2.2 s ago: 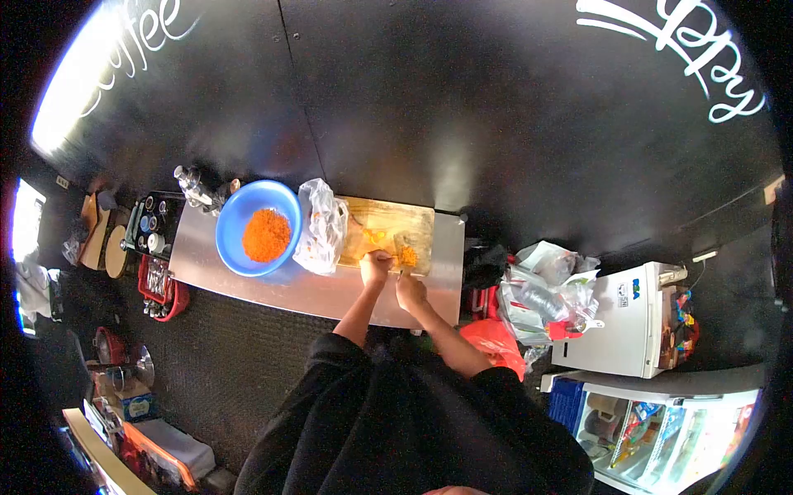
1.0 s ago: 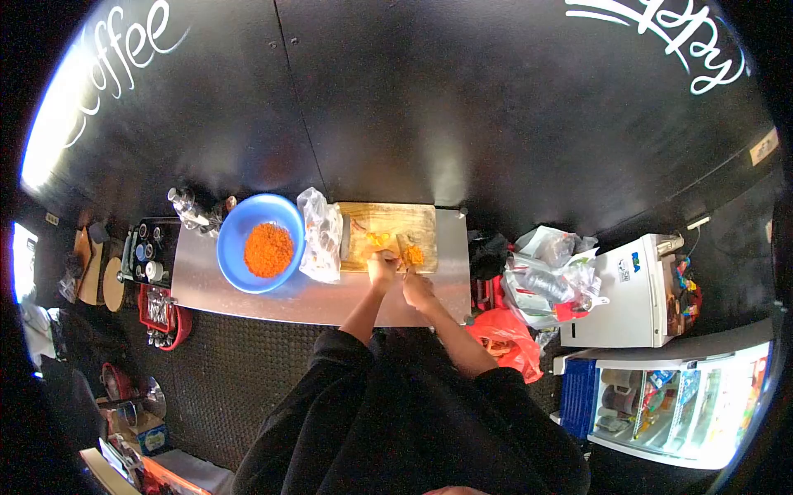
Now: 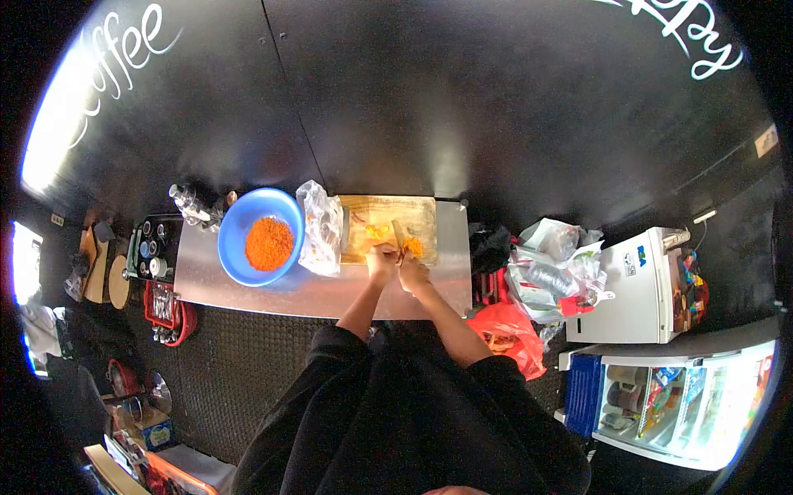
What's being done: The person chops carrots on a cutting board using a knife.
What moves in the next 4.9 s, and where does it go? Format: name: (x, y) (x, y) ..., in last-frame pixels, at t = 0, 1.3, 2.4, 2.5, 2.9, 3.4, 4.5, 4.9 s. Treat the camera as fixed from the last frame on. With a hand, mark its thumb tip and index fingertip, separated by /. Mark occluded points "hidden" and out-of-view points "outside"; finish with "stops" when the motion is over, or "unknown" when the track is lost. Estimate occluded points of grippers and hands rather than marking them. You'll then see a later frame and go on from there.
black-handled kitchen knife: (399, 243) (407, 238) (417, 246) (420, 247) (420, 252) (415, 251) (405, 257) (403, 255)
bunch of carrot strips: (370, 229) (370, 229) (371, 227) (368, 226) (367, 224) (360, 229) (391, 252) (390, 253)
left hand: (396, 251)/(396, 251) (399, 252)/(402, 250) (371, 234)/(377, 227) (366, 233)/(373, 227) (365, 231)/(375, 225) (358, 240)/(363, 234) (395, 259)/(398, 255) (395, 260)/(395, 259)
right hand: (404, 263)/(411, 254) (419, 259)/(426, 249) (429, 262)/(437, 257) (430, 266)/(438, 261) (429, 269)/(436, 268) (425, 268)/(433, 267) (404, 276)/(409, 277) (405, 275)/(413, 271)

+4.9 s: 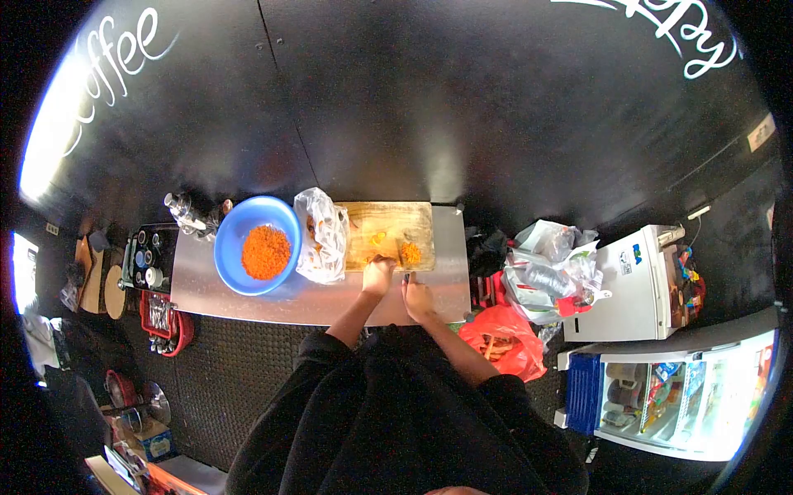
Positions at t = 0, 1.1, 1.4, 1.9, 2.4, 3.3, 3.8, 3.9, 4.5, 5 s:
left hand: (394, 266)/(393, 265) (392, 270)/(394, 265) (393, 270)/(394, 267) (392, 268)/(393, 266) (390, 267)/(390, 262) (385, 250)/(390, 246) (401, 254)/(410, 253) (401, 254)/(410, 253) (369, 241)/(374, 235) (373, 242)/(372, 237)
right hand: (403, 281)/(411, 277) (396, 280)/(402, 275) (396, 280)/(404, 272) (396, 278)/(403, 266) (392, 279)/(397, 277) (421, 268)/(427, 256) (422, 267)/(427, 255) (422, 268)/(427, 254) (428, 272)/(434, 264) (422, 281)/(429, 270)

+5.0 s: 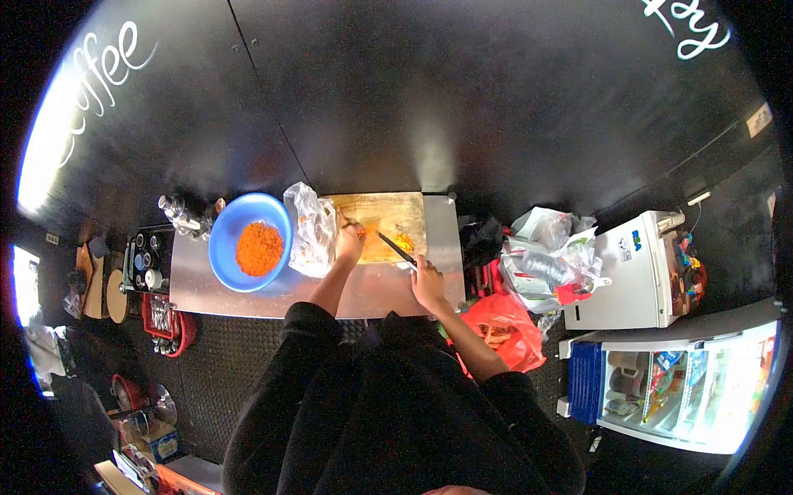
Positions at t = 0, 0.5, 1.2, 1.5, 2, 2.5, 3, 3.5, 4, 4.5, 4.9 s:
black-handled kitchen knife: (399, 251) (393, 255) (393, 259) (394, 257) (395, 249) (397, 246) (394, 244) (393, 243) (388, 240) (389, 245) (388, 238)
bunch of carrot strips: (359, 229) (354, 234) (359, 233) (357, 235) (369, 240) (379, 246) stops
left hand: (364, 235)/(362, 229) (354, 239)/(355, 233) (363, 241)/(360, 234) (362, 243)/(359, 236) (378, 242)/(379, 238) (387, 248)/(385, 247) stops
right hand: (414, 272)/(421, 260) (406, 274)/(414, 265) (406, 278)/(414, 270) (405, 276)/(413, 268) (405, 269)/(413, 261) (400, 266)/(409, 262) (395, 263)/(404, 258) (393, 265)/(402, 259) (391, 260)/(400, 256) (391, 266)/(399, 257) (391, 259)/(399, 254)

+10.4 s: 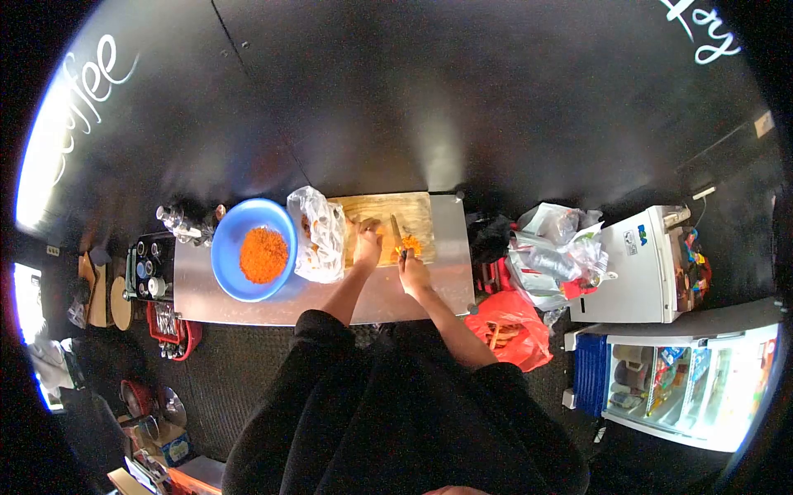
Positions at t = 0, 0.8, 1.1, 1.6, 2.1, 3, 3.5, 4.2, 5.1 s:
bunch of carrot strips: (372, 228) (379, 252) (379, 251) (378, 250) (378, 252) (380, 255) (377, 255) (378, 254) hidden
left hand: (376, 234)/(378, 223) (388, 260)/(388, 253) (386, 259)/(389, 253) (386, 256)/(386, 257) (383, 256)/(385, 255) (383, 259)/(383, 257) (383, 260)/(385, 258) (382, 259)/(383, 256) (366, 256)/(363, 251)
right hand: (400, 256)/(409, 253) (397, 264)/(405, 259) (390, 269)/(402, 255) (392, 261)/(398, 252) (391, 267)/(399, 260) (390, 271)/(399, 261) (386, 267)/(395, 260) (394, 266)/(402, 262) (397, 265)/(406, 259)

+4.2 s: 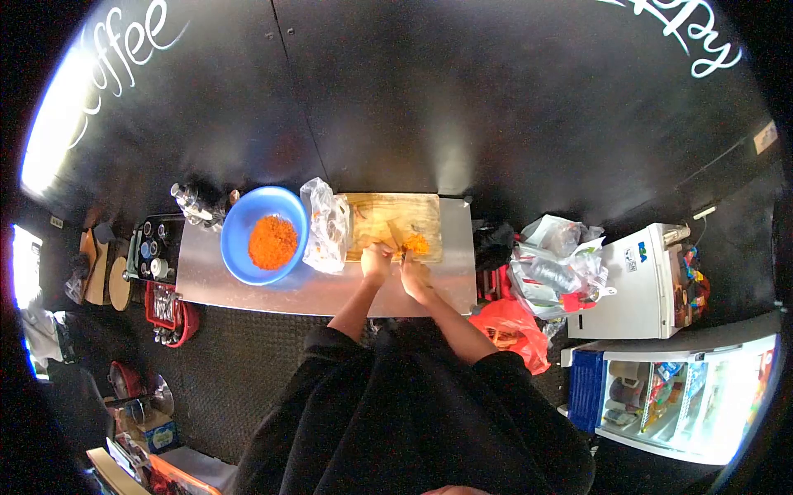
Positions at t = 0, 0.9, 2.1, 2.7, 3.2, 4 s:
bunch of carrot strips: hidden (369, 245) (388, 247) (389, 248) (390, 246) hidden
left hand: (390, 253)/(391, 251) (374, 251)/(372, 245) (394, 254)/(392, 249) (394, 255)/(392, 250) (394, 255)/(393, 252) (401, 248)/(401, 245)
right hand: (401, 261)/(409, 257) (405, 260)/(413, 255) (394, 263)/(407, 258) (395, 269)/(406, 260) (410, 261)/(416, 253) (409, 254)/(416, 242)

